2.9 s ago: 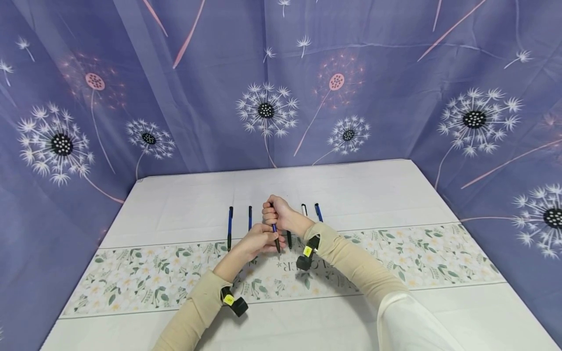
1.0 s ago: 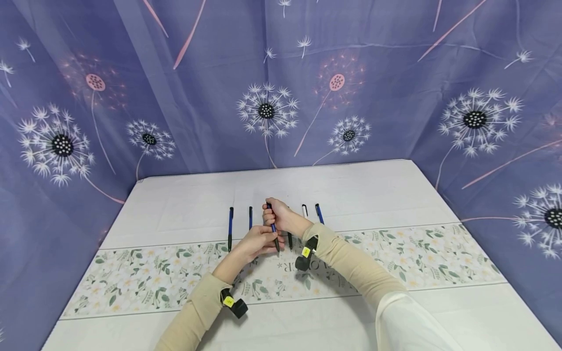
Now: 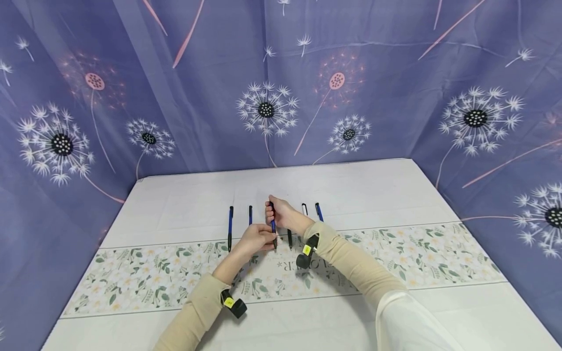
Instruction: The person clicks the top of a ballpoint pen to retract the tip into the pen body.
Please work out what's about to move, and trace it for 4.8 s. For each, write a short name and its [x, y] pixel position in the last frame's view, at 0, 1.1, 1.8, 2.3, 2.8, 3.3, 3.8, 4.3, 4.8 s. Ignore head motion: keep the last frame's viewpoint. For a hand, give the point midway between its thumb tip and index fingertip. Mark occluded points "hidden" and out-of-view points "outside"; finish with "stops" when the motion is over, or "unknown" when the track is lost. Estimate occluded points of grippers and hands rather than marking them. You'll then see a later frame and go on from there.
left hand: [279, 233] [278, 232] [277, 231] [275, 232] [274, 232] [274, 232] [273, 233] [273, 225] [277, 222]

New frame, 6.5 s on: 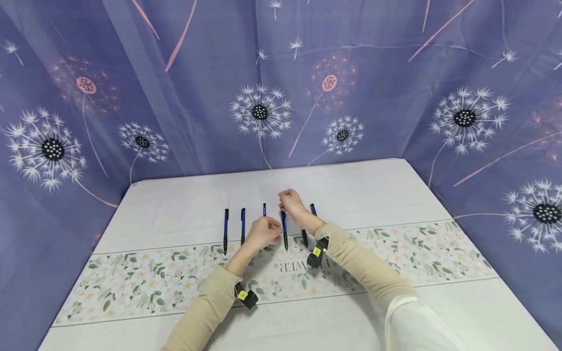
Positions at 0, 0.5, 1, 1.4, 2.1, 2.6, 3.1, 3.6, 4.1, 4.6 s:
right hand: [283, 195] [284, 197] [284, 195] [284, 196] [283, 197] [283, 198] [283, 204] [274, 201] [280, 200] [281, 198]

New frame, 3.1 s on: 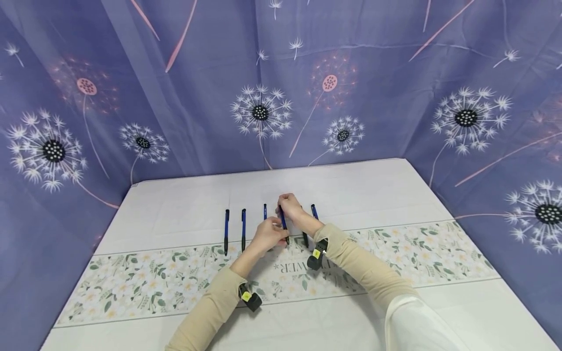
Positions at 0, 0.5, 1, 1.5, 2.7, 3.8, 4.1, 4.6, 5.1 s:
left hand: [288, 227] [289, 230] [290, 232] [291, 233] [293, 234] stops

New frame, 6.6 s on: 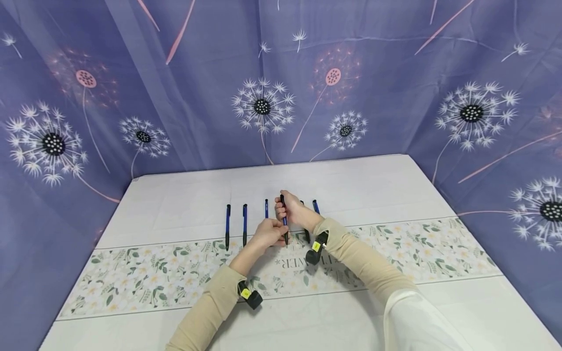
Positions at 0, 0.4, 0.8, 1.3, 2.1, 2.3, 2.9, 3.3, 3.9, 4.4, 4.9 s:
left hand: [290, 228] [290, 228] [290, 229] [290, 227] [289, 224] [289, 224] [288, 224] [289, 224] [288, 216] [291, 213] [293, 213]
right hand: [282, 195] [283, 195] [281, 195] [280, 193] [280, 193] [283, 191] [283, 192] [286, 189] [283, 191] [286, 189] [294, 185]

